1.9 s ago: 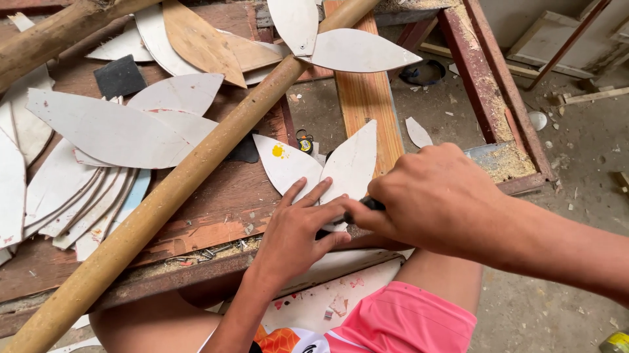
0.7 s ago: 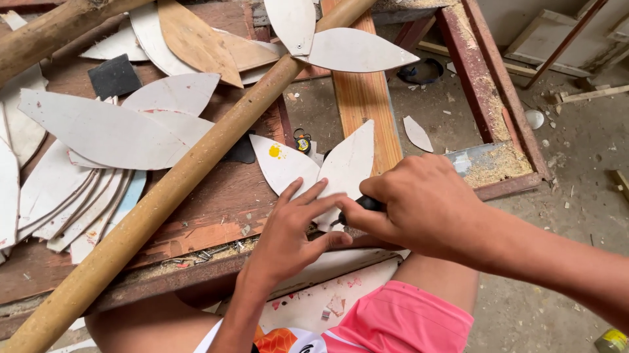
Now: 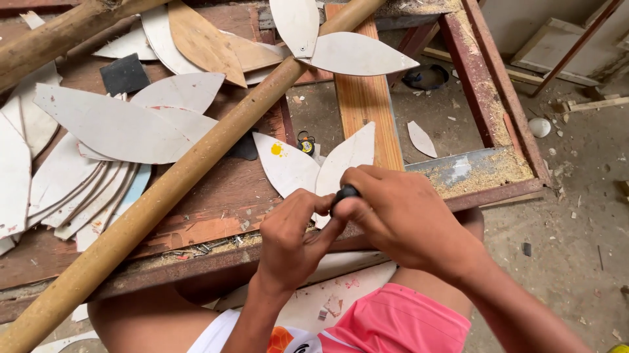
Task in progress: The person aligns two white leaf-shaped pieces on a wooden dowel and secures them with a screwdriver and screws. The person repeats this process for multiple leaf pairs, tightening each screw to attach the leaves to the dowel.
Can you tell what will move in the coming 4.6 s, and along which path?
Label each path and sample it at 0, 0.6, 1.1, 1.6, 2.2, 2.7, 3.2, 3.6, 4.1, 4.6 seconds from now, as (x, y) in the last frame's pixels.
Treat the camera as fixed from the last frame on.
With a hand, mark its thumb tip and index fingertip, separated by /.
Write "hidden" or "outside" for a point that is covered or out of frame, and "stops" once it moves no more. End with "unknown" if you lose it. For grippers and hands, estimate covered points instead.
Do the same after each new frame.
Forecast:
black-handled screwdriver: (344, 199) (350, 206) hidden hidden (352, 201) (368, 203) (349, 186) (346, 207) (356, 200) (342, 194)
left hand: (345, 213)/(333, 208) (345, 227)/(351, 179) (353, 202)/(372, 204) (347, 206)/(350, 216) (352, 194)/(363, 192) (358, 189)/(370, 195) (350, 203)/(357, 191) (343, 214)/(351, 205) (350, 181)/(369, 202) (354, 205)/(359, 199)
right hand: (341, 200)/(355, 199) (358, 217)/(346, 185) (351, 215)/(346, 191) (348, 206)/(345, 187) (343, 211)/(344, 187) (341, 208)/(350, 188) (334, 216)/(348, 192) (339, 211)/(346, 198) (345, 214)/(346, 181) (343, 211)/(345, 192)

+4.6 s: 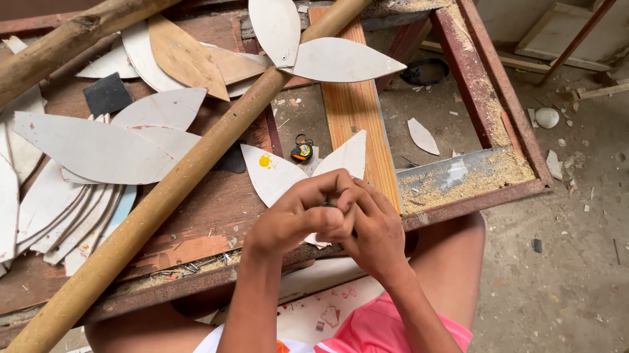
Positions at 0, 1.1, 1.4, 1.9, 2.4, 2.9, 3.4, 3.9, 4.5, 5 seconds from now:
black-handled screwdriver: (328, 207) (338, 232) (341, 227) (340, 220) (329, 217) (333, 205) (324, 209) (302, 237) (324, 238) (325, 231)
left hand: (340, 219)/(347, 211) (329, 230)/(353, 226) (320, 211)/(358, 222) (323, 221)/(351, 217) (318, 251)/(326, 201) (320, 202)/(346, 199) (307, 181)/(345, 214) (317, 224)/(316, 211) (326, 247)/(330, 228) (333, 234)/(325, 219)
right hand: (335, 218)/(337, 198) (332, 214)/(339, 193) (325, 230)/(339, 194) (334, 218)/(340, 195) (331, 213)/(339, 197) (332, 213)/(340, 195) (382, 208)/(364, 181) (343, 265)/(312, 224) (332, 220)/(367, 224) (305, 222)/(350, 212)

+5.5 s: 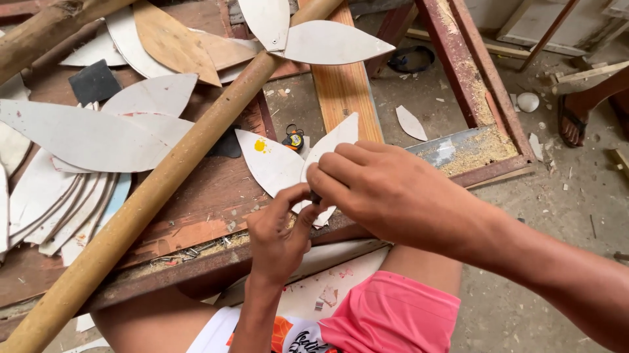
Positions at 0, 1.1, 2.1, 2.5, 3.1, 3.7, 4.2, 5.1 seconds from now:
black-handled screwdriver: (314, 197) (315, 199) (318, 201) (324, 197) (317, 206) (316, 210) (320, 198) (353, 193)
left hand: (322, 207)/(314, 186) (327, 209)/(310, 199) (311, 193)/(326, 205) (310, 189)/(325, 188) (320, 217)/(318, 207) (317, 193)/(330, 206) (335, 207)/(326, 191) (291, 205)/(300, 207)
right hand: (336, 197)/(327, 178) (334, 210)/(323, 187) (332, 194)/(330, 179) (316, 163)/(362, 193) (333, 214)/(321, 191) (316, 179)/(369, 205) (315, 161)/(371, 198) (341, 209)/(346, 189)

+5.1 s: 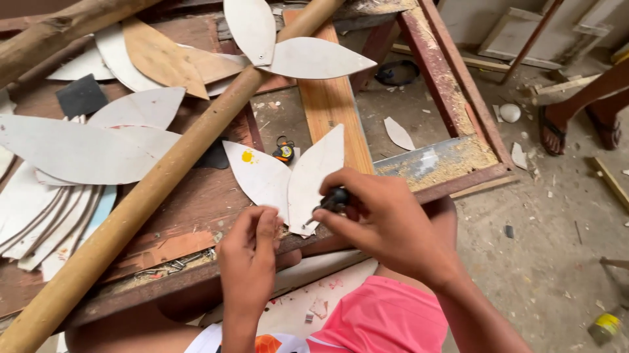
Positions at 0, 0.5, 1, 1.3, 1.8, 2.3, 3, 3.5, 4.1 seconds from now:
black-handled screwdriver: (332, 202) (412, 174) (412, 188) (402, 192) (430, 207) (415, 193) (432, 195) (427, 197) (443, 204)
pair of white leaf pieces with yellow paint spot: (290, 183) (281, 185) (280, 174) (276, 176) (323, 174) (327, 200) (335, 201) (332, 190) (377, 177)
left hand: (274, 216)/(283, 218) (289, 230)/(253, 214) (280, 216)/(260, 205) (270, 227)/(270, 206) (300, 237)/(291, 212) (319, 235)/(328, 234) (308, 227)/(323, 230) (319, 233)/(329, 246) (147, 228)/(94, 215)
right hand: (321, 218)/(325, 198) (422, 183)/(425, 175) (417, 209)/(424, 206) (395, 213)/(406, 206) (394, 225)/(392, 199) (385, 207)/(373, 191) (404, 187)/(384, 164) (403, 189)/(382, 170) (417, 215)/(423, 191)

